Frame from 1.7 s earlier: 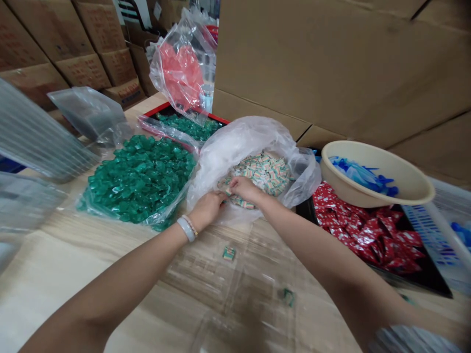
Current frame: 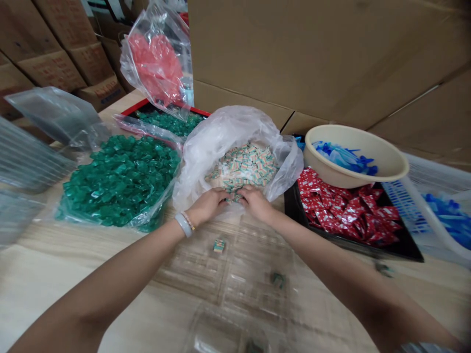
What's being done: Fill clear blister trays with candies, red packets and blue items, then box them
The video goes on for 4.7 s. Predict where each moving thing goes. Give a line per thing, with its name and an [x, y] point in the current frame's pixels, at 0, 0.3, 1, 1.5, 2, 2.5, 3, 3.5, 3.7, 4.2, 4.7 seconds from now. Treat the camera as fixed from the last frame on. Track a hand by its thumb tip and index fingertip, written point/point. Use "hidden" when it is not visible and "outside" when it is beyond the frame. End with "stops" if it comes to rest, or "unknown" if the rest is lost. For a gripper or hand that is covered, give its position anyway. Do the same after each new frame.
small stack of green-white candies: hidden hidden hidden hidden [222, 181] outside [352, 307] hidden hidden hidden hidden
small stack of green-white candies: hidden hidden hidden hidden [253, 193] outside outside outside [453, 307] outside outside
left hand: [229, 202]/[233, 202] [229, 204]/[235, 203] [226, 204]/[232, 204] [229, 202]/[233, 201] [229, 189]/[227, 186] outside [385, 341]/[376, 329] [379, 336]/[373, 325] [370, 335]/[374, 332] [372, 343]/[369, 329] [377, 347]/[371, 330]
right hand: [240, 199]/[235, 197] [240, 201]/[236, 198] [235, 198]/[231, 199] [236, 200]/[232, 200] [249, 191]/[247, 189] outside outside outside/[467, 312] [434, 302]/[423, 294] outside/[439, 342] outside/[444, 346]

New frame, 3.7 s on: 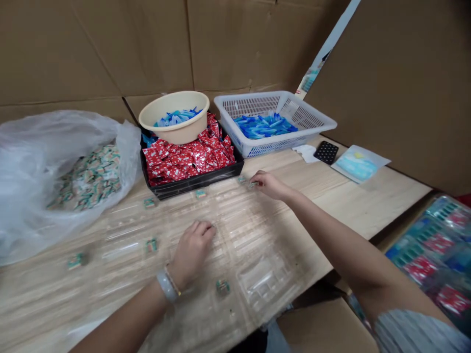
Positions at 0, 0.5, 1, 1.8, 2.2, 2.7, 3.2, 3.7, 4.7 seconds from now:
small stack of green-white candies: [252, 183] [260, 206] [259, 209] hidden hidden hidden [208, 216] stops
left hand: [211, 238]/[218, 233] [213, 242]/[218, 233] [214, 243]/[218, 233] [35, 196]/[49, 195] [77, 195]/[84, 191] [100, 198]/[101, 196] [96, 195]/[103, 195] [87, 196]/[95, 186] [92, 198]/[100, 195]
right hand: [253, 187]/[248, 186] [266, 208]/[257, 209] [265, 207]/[261, 209] [92, 187]/[100, 192] [106, 185]/[105, 186] [115, 192]/[120, 191] [116, 191]/[117, 189] [106, 188]/[102, 186] [107, 193]/[101, 194]

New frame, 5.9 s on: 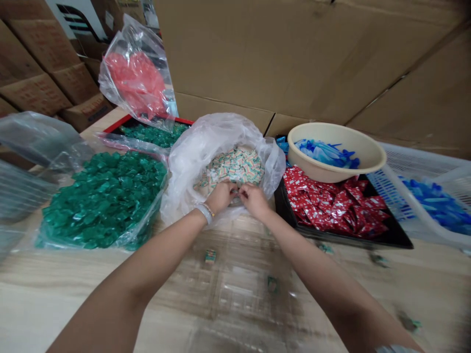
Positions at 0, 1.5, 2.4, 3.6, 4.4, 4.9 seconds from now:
small stack of green-white candies: hidden hidden hidden [233, 198] [365, 293] outside
left hand: [235, 193]/[238, 194] [228, 196]/[233, 191] [230, 201]/[236, 199] [227, 198]/[232, 189] [223, 186]/[222, 177] [405, 333]/[381, 308]
right hand: [242, 194]/[239, 196] [235, 192]/[232, 194] [241, 201]/[236, 196] [237, 201]/[233, 198] [235, 193]/[229, 191] outside

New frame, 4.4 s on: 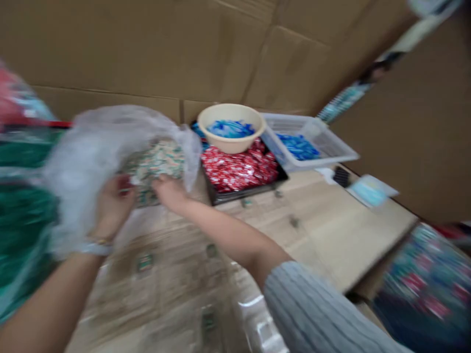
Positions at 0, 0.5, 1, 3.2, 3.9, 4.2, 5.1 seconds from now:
small stack of green-white candies: [259, 220] [336, 239] [328, 259] hidden hidden [326, 269] [326, 269]
left hand: [142, 189]/[139, 180] [275, 235]/[268, 227] [341, 288]/[342, 290] [112, 145]/[137, 146] [39, 125]/[116, 129] [139, 150]/[161, 151] [219, 177]/[225, 170]
right hand: [159, 191]/[152, 191] [345, 244]/[339, 240] [344, 269]/[338, 275] unknown

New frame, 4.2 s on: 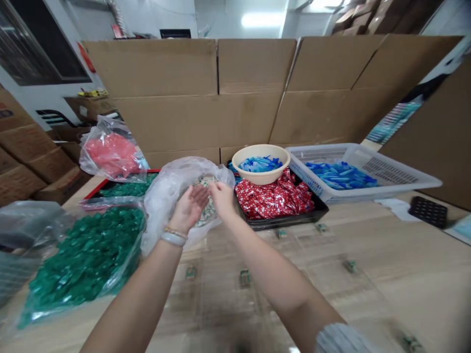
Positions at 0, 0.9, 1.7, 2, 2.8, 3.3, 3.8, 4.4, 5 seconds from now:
red patterned packet: hidden hidden [334, 236] [314, 234] [334, 274] stops
red patterned packet: hidden hidden hidden hidden [242, 245] [230, 238] [254, 238] [217, 238] [217, 238]
red patterned packet: hidden hidden hidden hidden hidden hidden hidden [197, 285] [223, 278]
red patterned packet: hidden hidden [273, 235] [267, 233] [263, 257] [248, 245] [270, 248] [197, 312] [165, 273]
left hand: [193, 185]/[205, 185] [248, 205]/[253, 199] [277, 235]/[275, 233] [266, 240]/[272, 233] [264, 258]/[263, 253] [247, 243]/[246, 241] [270, 250]/[271, 247] [204, 304]/[208, 287] [161, 281]/[166, 274]
right hand: [208, 182]/[204, 185] [267, 205]/[257, 198] [338, 221]/[338, 214] [333, 219]/[332, 214] [314, 237]/[311, 226] [283, 241]/[278, 235] [299, 250]/[293, 242] [217, 266]/[217, 258] [230, 275]/[230, 269]

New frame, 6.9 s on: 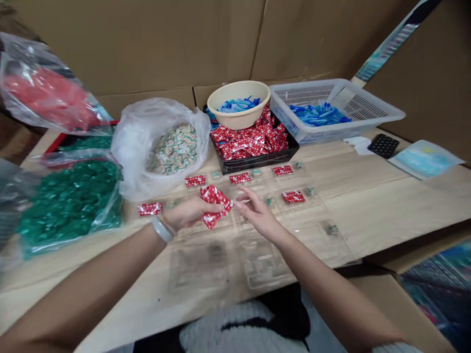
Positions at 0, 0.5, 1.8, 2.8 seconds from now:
red patterned packet: [222, 202] [252, 207] stops
red patterned packet: hidden [205, 226] [256, 249] [265, 251]
red patterned packet: hidden [152, 295] [181, 267] hidden
red patterned packet: [211, 208] [146, 272] [219, 251] [318, 235]
left hand: [226, 205]/[225, 202] [161, 285]/[163, 274] [231, 262]/[230, 258] [316, 218]/[316, 207]
right hand: [236, 205]/[233, 198] [211, 223]/[207, 225] [266, 251]/[260, 237] [334, 232]/[332, 227]

